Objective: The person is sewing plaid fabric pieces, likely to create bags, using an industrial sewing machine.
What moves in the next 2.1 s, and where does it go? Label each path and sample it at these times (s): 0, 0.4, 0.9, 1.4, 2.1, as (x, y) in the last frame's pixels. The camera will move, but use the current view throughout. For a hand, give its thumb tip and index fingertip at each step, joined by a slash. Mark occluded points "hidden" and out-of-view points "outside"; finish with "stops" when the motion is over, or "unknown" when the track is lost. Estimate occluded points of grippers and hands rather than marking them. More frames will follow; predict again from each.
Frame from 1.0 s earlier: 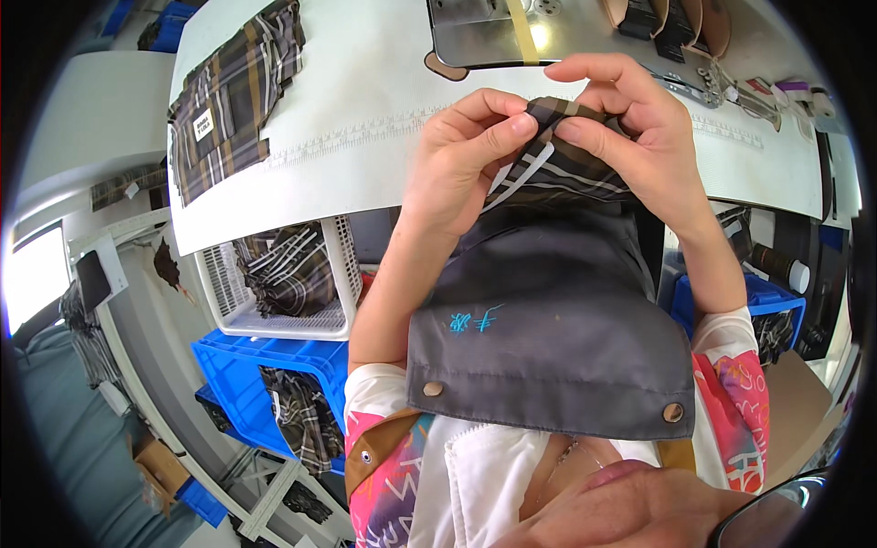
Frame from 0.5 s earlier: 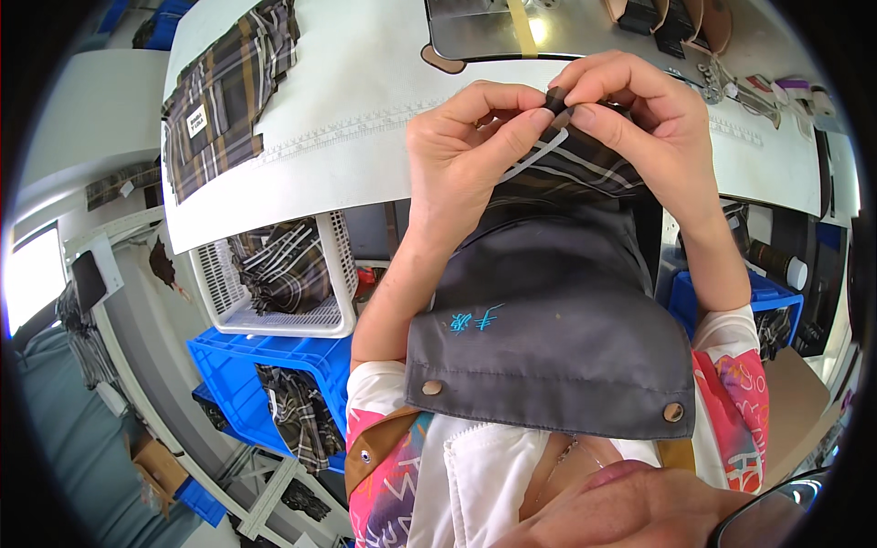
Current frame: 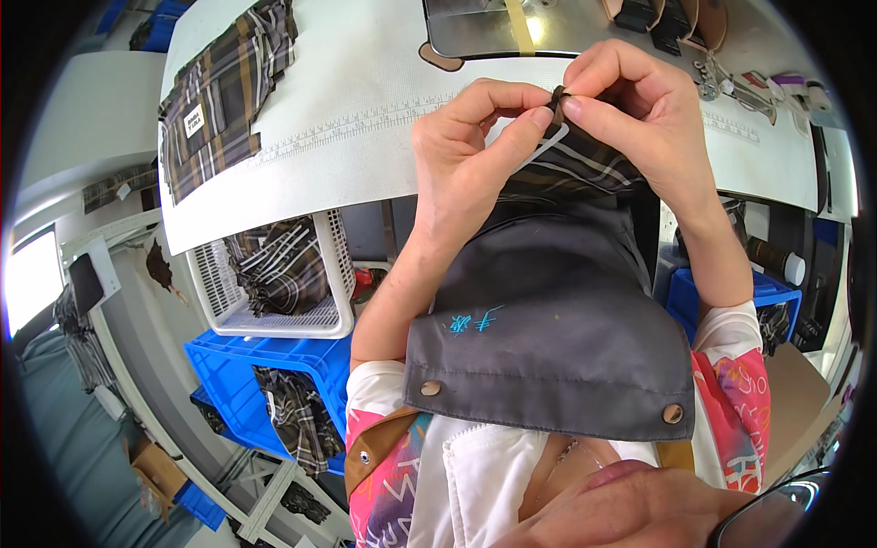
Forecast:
right hand: (570, 102)/(578, 101) (558, 109)/(569, 108) (555, 103)/(563, 104) (562, 103)/(568, 103) (559, 102)/(544, 82)

